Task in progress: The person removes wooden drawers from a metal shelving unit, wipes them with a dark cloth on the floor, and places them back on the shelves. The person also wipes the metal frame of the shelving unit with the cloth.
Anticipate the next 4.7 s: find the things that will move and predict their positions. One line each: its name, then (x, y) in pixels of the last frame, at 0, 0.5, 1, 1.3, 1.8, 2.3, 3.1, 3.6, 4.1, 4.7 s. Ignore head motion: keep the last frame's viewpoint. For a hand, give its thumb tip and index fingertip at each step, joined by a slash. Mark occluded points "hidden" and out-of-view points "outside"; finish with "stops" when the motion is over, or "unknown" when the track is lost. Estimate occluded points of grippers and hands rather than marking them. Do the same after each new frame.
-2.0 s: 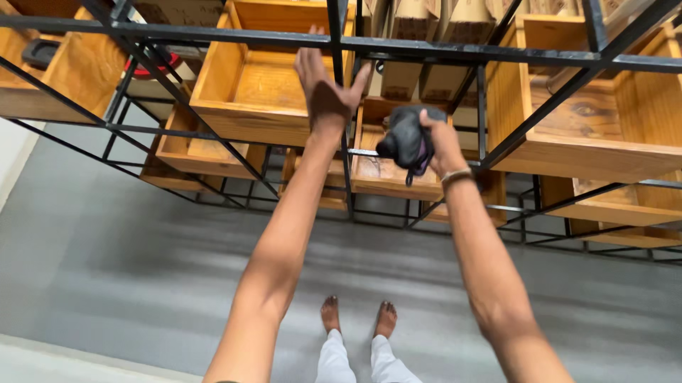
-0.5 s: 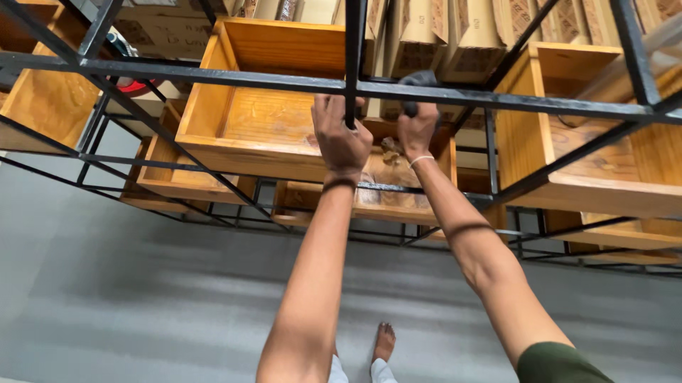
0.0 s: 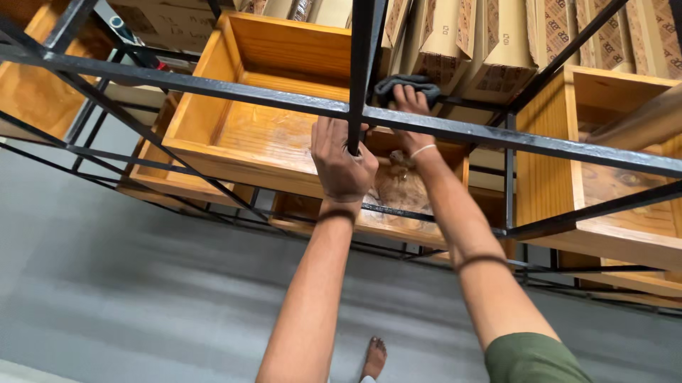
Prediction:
dark grey cloth: (405, 90) (493, 94) (505, 106) (494, 140) (489, 193) (485, 250) outside outside (678, 307) (628, 307)
clear bottle with silver cap: (648, 119) (648, 119) (648, 119) (648, 119) (648, 119) (648, 119) (644, 58) (643, 38) outside outside
left hand: (356, 134)/(360, 120) (342, 128)/(350, 122) (338, 132)/(348, 128) (338, 132)/(344, 129) (363, 122)/(370, 118) (379, 107)/(388, 104) outside outside outside unknown
right hand: (392, 108)/(394, 96) (468, 109)/(475, 99) (469, 105)/(479, 101) (469, 115)/(487, 108) (480, 177)/(481, 178) (506, 245)/(510, 236) outside outside outside (667, 302)/(669, 283)

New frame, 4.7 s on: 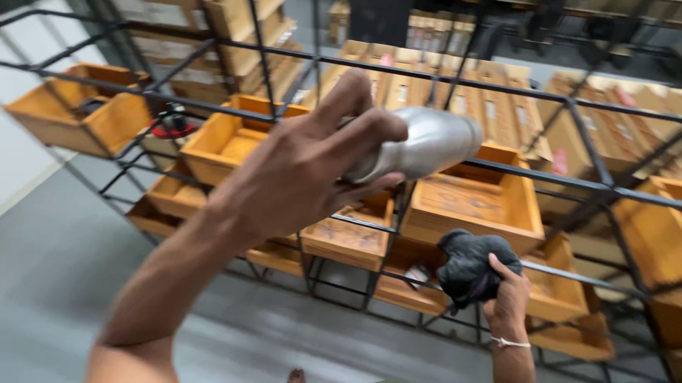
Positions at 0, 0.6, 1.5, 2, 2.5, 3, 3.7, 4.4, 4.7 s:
dark grey cloth: (474, 266) (415, 261) (428, 286) (422, 277) (499, 350) outside outside outside outside
clear bottle with silver cap: (410, 146) (196, 103) (253, 117) (260, 120) (276, 132) (276, 132) (276, 132) hidden hidden
square wooden drawer: (473, 204) (473, 204) (473, 204) (473, 204) (473, 204) (510, 187) (457, 305) outside outside
left hand: (402, 180)/(400, 137) (185, 135)/(171, 110) (254, 94)/(249, 73) (260, 97)/(256, 76) (320, 152)/(332, 154) (489, 238)/(501, 215) (423, 374)/(423, 370) outside outside
right hand: (491, 257)/(494, 247) (432, 247)/(430, 239) (449, 277)/(450, 268) (443, 274)/(444, 263) (567, 371)/(536, 338) outside outside outside outside

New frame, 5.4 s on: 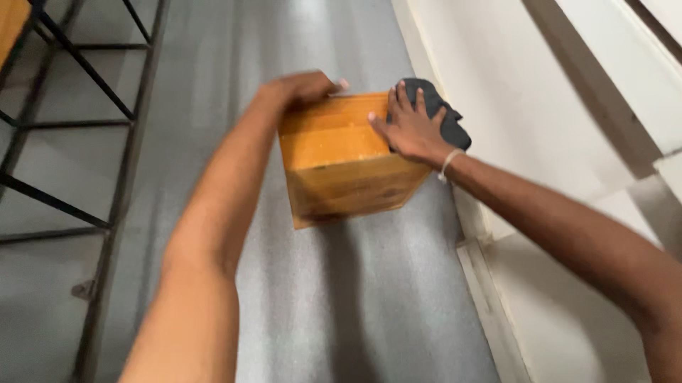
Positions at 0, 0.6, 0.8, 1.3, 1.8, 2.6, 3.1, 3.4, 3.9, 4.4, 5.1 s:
dark grey cloth: (430, 115) (417, 130) (411, 125) (299, 169) (411, 167) (488, 163) (477, 134) (452, 75) (340, 120) (393, 128) (253, 154)
square wooden drawer: (357, 157) (355, 169) (350, 168) (367, 166) (357, 173) (371, 169) (351, 163) (363, 134) (337, 134) (304, 137) (300, 136)
left hand: (344, 80)/(328, 99) (267, 113)/(292, 127) (270, 116)/(291, 122) (270, 115)/(295, 121) (277, 103)/(304, 120) (450, 105)/(435, 101) (425, 75)/(404, 81) (364, 51)/(352, 73) (276, 63)/(279, 79) (216, 85)/(226, 95) (199, 93)/(214, 96)
right hand: (370, 118)/(397, 86) (387, 121)/(413, 94) (389, 112)/(404, 93) (274, 189)/(261, 176) (410, 190)/(397, 179) (520, 134)/(491, 131) (512, 112)/(497, 106) (479, 43)/(469, 34) (312, 139)/(308, 89) (398, 96)/(397, 95) (221, 186)/(200, 169)

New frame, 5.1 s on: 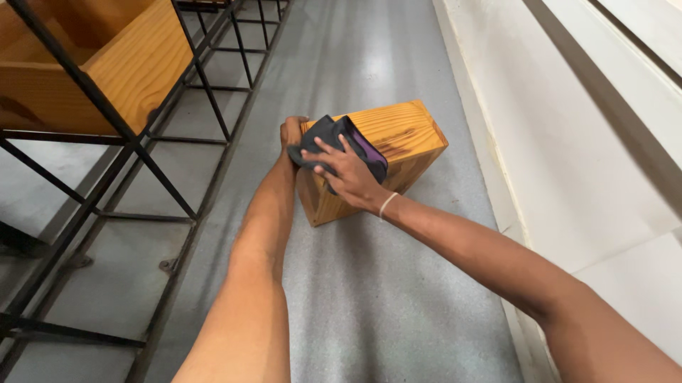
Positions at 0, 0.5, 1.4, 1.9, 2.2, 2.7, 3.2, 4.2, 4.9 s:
dark grey cloth: (339, 149) (441, 163) (477, 171) (521, 153) (504, 125) (368, 125) (421, 134) (388, 123) (439, 148)
square wooden drawer: (368, 160) (356, 165) (385, 187) (382, 159) (389, 158) (382, 152) (351, 153) (333, 156) (340, 164)
left hand: (299, 119)/(308, 123) (293, 126)/(305, 128) (445, 138)/(437, 138) (444, 98)/(422, 109) (406, 97)/(396, 113) (339, 93)/(345, 92) (315, 103)/(319, 113) (307, 107)/(292, 116) (416, 95)/(391, 113)
right hand: (314, 168)/(301, 155) (452, 127)/(442, 141) (500, 130)/(486, 142) (557, 119)/(548, 118) (526, 103)/(520, 88) (338, 129)/(340, 99) (403, 129)/(409, 108) (389, 121)/(386, 104) (473, 125)/(456, 129)

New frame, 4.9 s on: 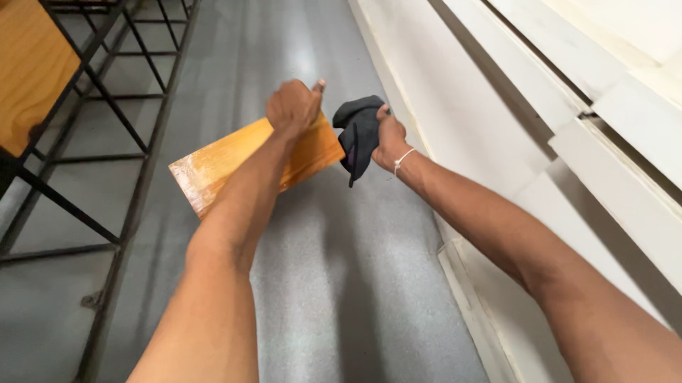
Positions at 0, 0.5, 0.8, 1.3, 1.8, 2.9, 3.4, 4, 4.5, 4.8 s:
dark grey cloth: (358, 132) (328, 117) (316, 122) (360, 118) (348, 124) (360, 138) (324, 131) (391, 139) (389, 145) (359, 131)
square wooden drawer: (259, 162) (324, 147) (315, 147) (297, 142) (287, 149) (289, 155) (296, 142) (301, 174) (307, 189) (308, 185)
left hand: (325, 81)/(303, 103) (286, 86)/(294, 104) (265, 96)/(280, 99) (251, 110)/(258, 116) (228, 113)/(226, 132) (333, 74)/(324, 96) (268, 82)/(266, 102) (274, 152)/(268, 159) (289, 224)/(280, 223) (285, 205)/(275, 207)
right hand: (385, 105)/(371, 111) (296, 125)/(293, 96) (293, 129)/(287, 104) (354, 109)/(353, 89) (339, 100)/(340, 87) (351, 106)/(350, 90) (319, 127)/(307, 96) (397, 108)/(393, 113) (387, 123)/(385, 125) (355, 118)/(355, 110)

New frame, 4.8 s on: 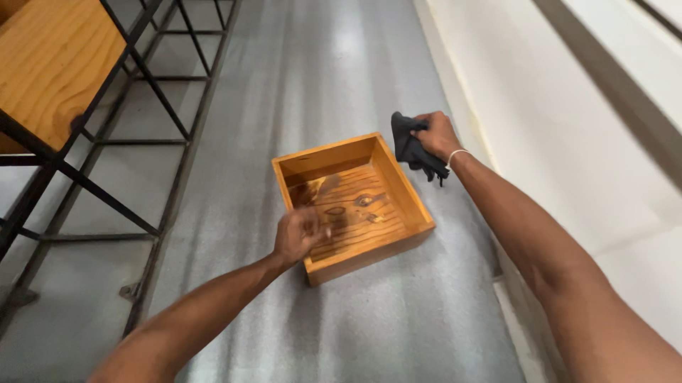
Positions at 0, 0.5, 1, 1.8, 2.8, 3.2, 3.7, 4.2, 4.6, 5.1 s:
dark grey cloth: (416, 147) (386, 151) (421, 248) (312, 304) (317, 165) (327, 248) (374, 196) (338, 178) (333, 226) (389, 218)
square wooden drawer: (352, 206) (356, 205) (341, 212) (349, 204) (375, 217) (375, 217) (382, 222) (374, 212) (373, 215) (377, 223)
left hand: (323, 228)/(312, 228) (298, 200)/(279, 163) (294, 203)/(267, 178) (294, 202)/(283, 180) (273, 162)/(295, 176) (286, 164)/(307, 178) (325, 180)/(301, 179) (316, 174)/(298, 171) (318, 175)/(307, 173) (322, 185)/(302, 179)
right hand: (414, 132)/(414, 121) (387, 148)/(388, 136) (397, 237)/(398, 233) (303, 285)/(312, 282) (308, 177)/(301, 161) (339, 254)/(308, 266) (384, 167)/(381, 165) (335, 168)/(335, 169) (336, 223)/(326, 214) (384, 198)/(375, 194)

